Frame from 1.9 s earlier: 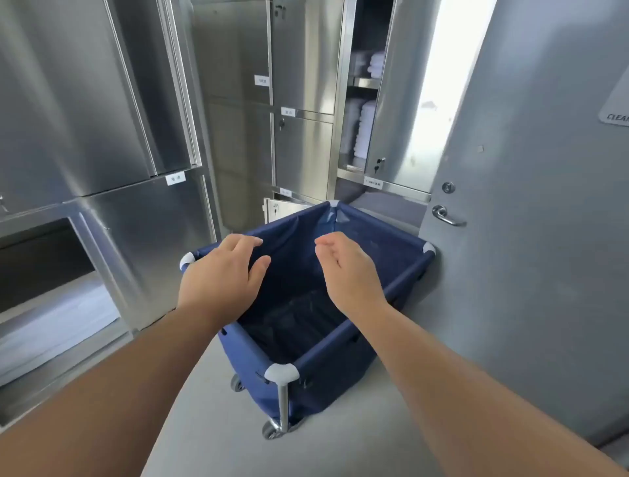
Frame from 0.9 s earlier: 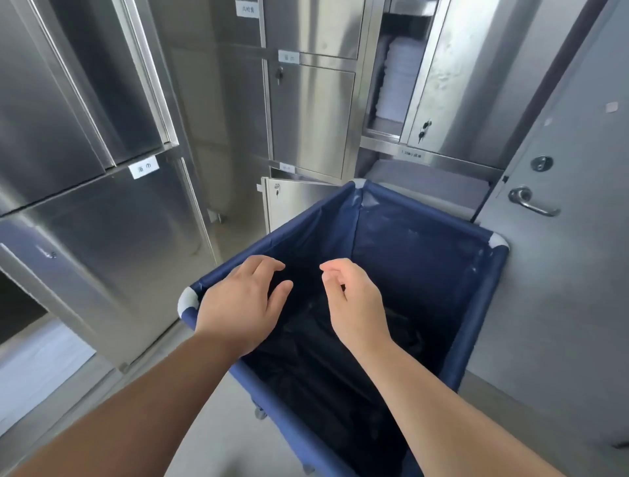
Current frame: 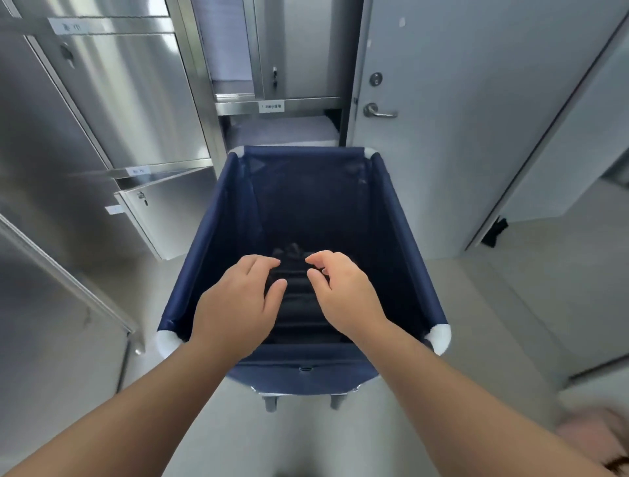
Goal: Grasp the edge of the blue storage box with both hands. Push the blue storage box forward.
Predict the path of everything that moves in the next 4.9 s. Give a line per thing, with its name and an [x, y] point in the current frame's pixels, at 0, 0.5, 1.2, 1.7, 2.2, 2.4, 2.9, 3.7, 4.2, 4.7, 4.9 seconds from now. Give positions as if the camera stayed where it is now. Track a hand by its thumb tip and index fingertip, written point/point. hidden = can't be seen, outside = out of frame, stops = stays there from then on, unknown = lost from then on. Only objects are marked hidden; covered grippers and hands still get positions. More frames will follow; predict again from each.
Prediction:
blue fabric laundry cart: [303, 256] [303, 256] [305, 256] [303, 256] [295, 259] [292, 264] [281, 287] [250, 371] [234, 416] [244, 418] [255, 407]
left hand: [280, 275]/[277, 261] [260, 340]/[257, 319] [270, 359]/[266, 343] [266, 357]/[256, 350] [253, 372]/[242, 362] [246, 384]/[235, 373] [194, 429]/[186, 415] outside outside outside outside
right hand: [314, 268]/[308, 258] [297, 325]/[298, 304] [320, 362]/[321, 334] [294, 357]/[313, 341] [287, 371]/[303, 359] [286, 389]/[298, 373] [232, 436]/[260, 420] outside outside outside outside

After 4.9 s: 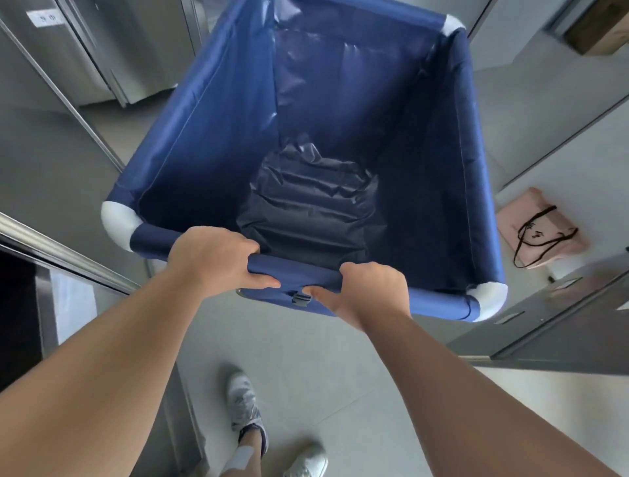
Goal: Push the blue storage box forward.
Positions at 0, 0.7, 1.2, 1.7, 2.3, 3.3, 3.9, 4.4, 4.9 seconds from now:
blue fabric laundry cart: [319, 152] [312, 113] [324, 91] [312, 64] [308, 27] outside outside outside outside
left hand: [278, 279]/[245, 261] [245, 220]/[224, 207] [268, 205]/[238, 191] [250, 168]/[226, 156] [238, 115]/[220, 105] [228, 56]/[215, 42] [227, 19]/[217, 5] [224, 8]/outside outside
right hand: [306, 288]/[350, 293] [270, 234]/[311, 247] [290, 213]/[331, 225] [270, 174]/[308, 190] [252, 116]/[288, 138] [241, 59]/[269, 83] [238, 23]/[260, 42] [230, 0]/[251, 28] outside/[258, 19]

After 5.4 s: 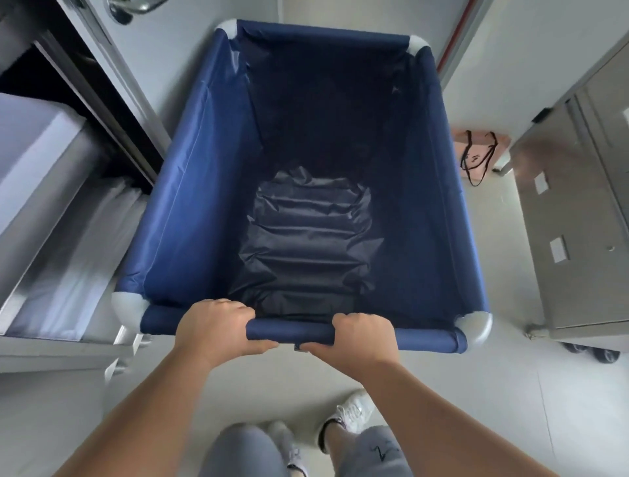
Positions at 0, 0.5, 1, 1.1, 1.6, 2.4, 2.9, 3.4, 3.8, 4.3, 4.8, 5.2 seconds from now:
blue fabric laundry cart: [310, 189] [285, 163] [268, 187] [266, 185] [263, 154] [288, 84] [309, 38] outside outside outside outside outside
left hand: [271, 342]/[239, 334] [255, 303]/[222, 292] [241, 297]/[217, 283] [235, 291]/[215, 276] [238, 248]/[217, 237] [262, 159]/[242, 155] [286, 107]/[265, 106] [311, 58]/[290, 57] [325, 23]/[306, 26] outside outside outside
right hand: [300, 347]/[343, 341] [281, 304]/[321, 304] [267, 298]/[306, 302] [262, 294]/[299, 298] [262, 250]/[297, 257] [282, 164]/[311, 169] [303, 110]/[329, 115] [326, 62]/[350, 66] [338, 26]/[360, 32] outside outside outside

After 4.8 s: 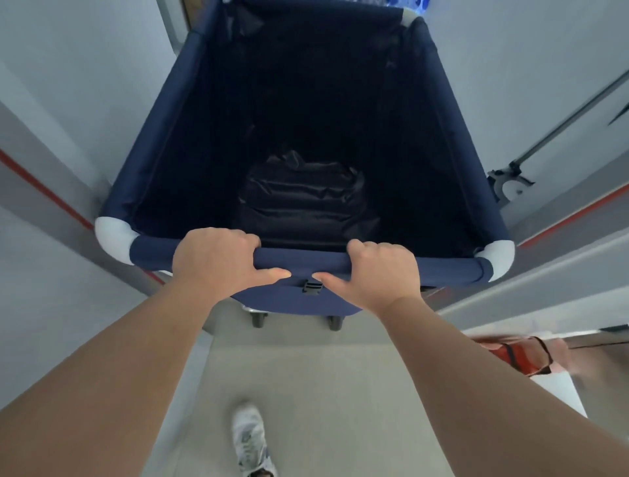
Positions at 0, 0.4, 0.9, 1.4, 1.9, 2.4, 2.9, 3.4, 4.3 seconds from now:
blue fabric laundry cart: [309, 157] [311, 82] [319, 29] [328, 7] [347, 4] outside outside outside outside
left hand: [288, 273]/[247, 261] [292, 178]/[262, 175] [303, 112]/[275, 112] [303, 79]/[276, 76] [326, 67]/[302, 68] [326, 54]/[307, 56] [344, 37]/[325, 39] [356, 15]/[337, 17] outside
right hand: [318, 273]/[362, 270] [316, 182]/[353, 182] [323, 117]/[355, 117] [321, 82]/[350, 86] [340, 72]/[369, 76] [340, 63]/[367, 65] [358, 41]/[383, 48] [367, 23]/[390, 27] [404, 1]/[424, 8]

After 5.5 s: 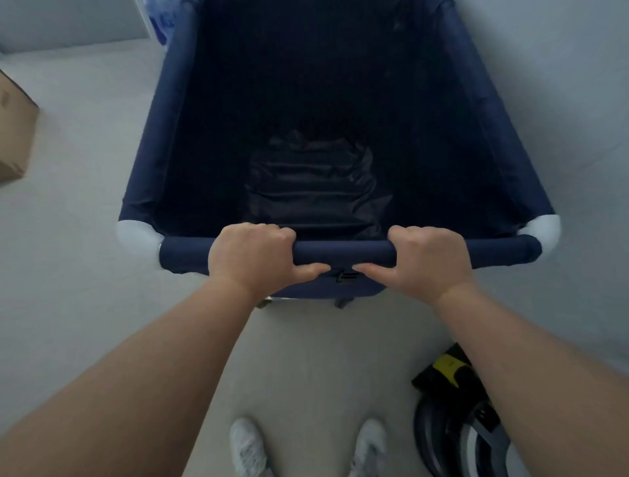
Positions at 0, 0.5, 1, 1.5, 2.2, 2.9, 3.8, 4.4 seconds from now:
blue fabric laundry cart: [329, 138] [390, 132] [423, 118] [421, 90] [420, 70] [392, 77] [370, 35] [377, 45]
left hand: [330, 264]/[280, 255] [413, 251]/[359, 251] [441, 222]/[385, 226] [453, 193]/[403, 203] [450, 173]/[399, 181] [401, 142]/[386, 166] [405, 139]/[386, 165] [411, 139]/[394, 167]
right hand: [358, 263]/[405, 258] [436, 249]/[474, 236] [458, 220]/[494, 205] [468, 190]/[499, 176] [464, 172]/[489, 160] [443, 132]/[442, 153] [451, 154]/[447, 150] [458, 154]/[453, 153]

